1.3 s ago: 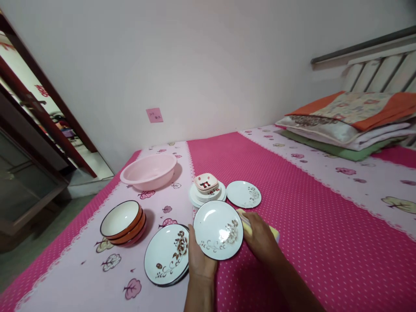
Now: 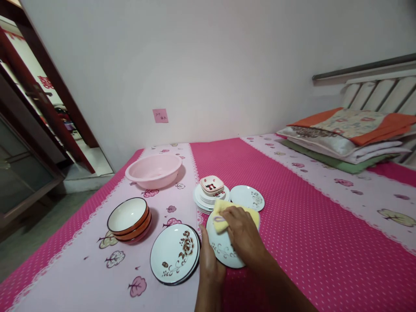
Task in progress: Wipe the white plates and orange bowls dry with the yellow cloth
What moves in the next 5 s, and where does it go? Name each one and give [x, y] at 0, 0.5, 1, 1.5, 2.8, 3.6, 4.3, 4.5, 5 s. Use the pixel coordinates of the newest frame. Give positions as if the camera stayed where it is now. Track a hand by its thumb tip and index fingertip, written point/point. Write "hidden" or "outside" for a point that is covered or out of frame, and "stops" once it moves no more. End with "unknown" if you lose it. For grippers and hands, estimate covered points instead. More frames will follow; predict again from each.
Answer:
yellow cloth: [234, 214] [239, 260] [233, 222] [251, 246] [259, 234] [281, 238] [281, 240] [272, 236] [260, 245]
white plate with floral pattern: [226, 243] [223, 231] [230, 240] [225, 232] [238, 241] [235, 241] [255, 233] [251, 234] [226, 234]
left hand: [204, 224]/[219, 215] [200, 223]/[217, 216] [210, 224]/[220, 216] [214, 225]/[220, 220] [217, 223]/[228, 219] [211, 223]/[221, 218] [257, 257]/[248, 225] [277, 273]/[261, 228] [230, 233]/[221, 222]
right hand: [229, 222]/[219, 218] [234, 244]/[227, 237] [234, 218]/[227, 209] [243, 256]/[239, 267] [261, 221]/[258, 219] [279, 219]/[275, 221] [270, 224]/[275, 224] [262, 227]/[271, 228] [256, 225]/[253, 223]

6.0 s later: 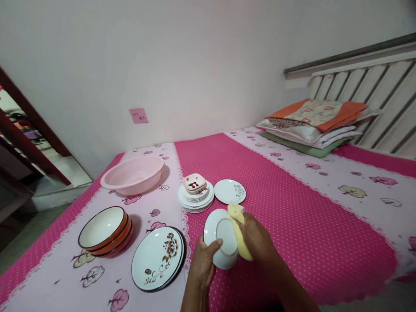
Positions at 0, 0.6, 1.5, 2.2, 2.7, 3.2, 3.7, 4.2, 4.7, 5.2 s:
yellow cloth: [239, 231] [221, 221] [226, 220] [220, 251] [229, 225] [232, 221] [214, 238] [223, 253] [240, 227] [261, 225]
white plate with floral pattern: [221, 238] [221, 246] [213, 236] [197, 225] [197, 227] [210, 231] [204, 228] [198, 225] [204, 229] [228, 237]
left hand: [225, 237]/[218, 220] [226, 239]/[220, 222] [194, 224]/[212, 214] [173, 226]/[190, 214] [169, 227]/[188, 214] [186, 225]/[204, 215] unknown
right hand: [239, 219]/[238, 221] [221, 234]/[209, 219] [220, 230]/[213, 211] [216, 270]/[200, 277] [233, 236]/[214, 223] [226, 230]/[214, 220] [200, 250]/[188, 239] [210, 273]/[204, 281] [239, 236]/[224, 240] [262, 210]/[254, 200]

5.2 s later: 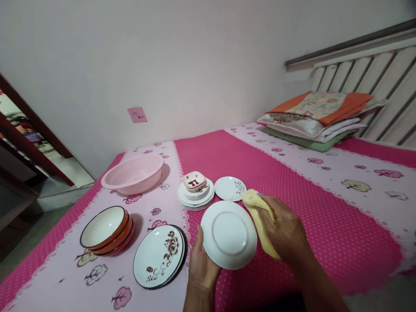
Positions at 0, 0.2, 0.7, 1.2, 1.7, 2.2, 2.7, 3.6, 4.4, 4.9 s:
yellow cloth: [261, 222] [248, 219] [221, 245] [241, 224] [243, 246] [240, 246] [235, 249] [238, 259] [236, 247] [235, 249]
white plate with floral pattern: [228, 235] [232, 239] [219, 223] [195, 225] [192, 224] [191, 223] [196, 223] [216, 225] [184, 221] [187, 221]
left hand: [200, 226]/[216, 217] [205, 224]/[226, 217] [195, 223]/[218, 222] [171, 224]/[181, 211] [167, 226]/[177, 213] [167, 226]/[175, 211] [189, 225]/[190, 216] [190, 221]/[193, 211] [165, 225]/[169, 215] [168, 225]/[174, 214]
right hand: [262, 207]/[254, 197] [250, 212]/[240, 201] [221, 258]/[205, 265] [245, 235]/[229, 233] [233, 219]/[230, 217] [232, 220]/[229, 225] [228, 216]/[226, 214] [232, 217]/[224, 209] [233, 231]/[238, 234] [227, 232]/[229, 234]

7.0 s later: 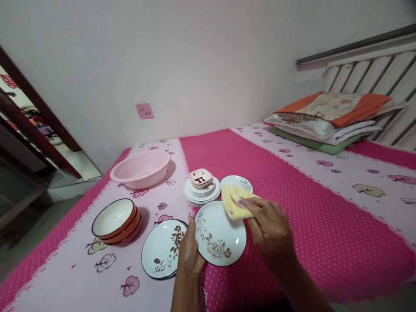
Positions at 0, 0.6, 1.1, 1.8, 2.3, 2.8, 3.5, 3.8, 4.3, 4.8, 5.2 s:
yellow cloth: [239, 204] [219, 246] [245, 238] [248, 244] stops
white plate with floral pattern: [220, 233] [210, 227] [192, 217] [210, 215] [232, 204] [226, 209] [243, 193] [241, 189] [237, 187] stops
left hand: [197, 215]/[206, 210] [192, 215]/[202, 210] [165, 219]/[175, 207] [185, 217]/[194, 207] [218, 217]/[214, 206] [214, 216]/[213, 211] [213, 217]/[218, 215] [213, 217]/[217, 216] [213, 217]/[217, 217] [212, 218]/[216, 218] [213, 218]/[215, 220]
right hand: [254, 213]/[239, 199] [228, 254]/[215, 264] [236, 248]/[230, 243] [228, 217]/[229, 228] [249, 208]/[250, 219] [242, 214]/[240, 220] [253, 199]/[253, 202] [250, 194]/[250, 198] [247, 192]/[247, 195] stops

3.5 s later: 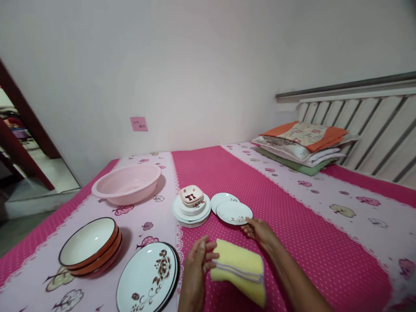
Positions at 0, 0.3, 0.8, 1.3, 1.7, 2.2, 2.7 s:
white plate with floral pattern: [234, 212] [232, 208] stops
left hand: [203, 239]/[208, 237] [203, 240]/[208, 238] [204, 240]/[208, 239] [203, 241]/[207, 241] [204, 241]/[205, 243] [199, 251]/[205, 254] outside
right hand: [244, 219]/[243, 222] [241, 214]/[241, 218] [238, 211]/[237, 214] [237, 213]/[236, 215] [238, 213]/[237, 216] [280, 282]/[277, 276] outside

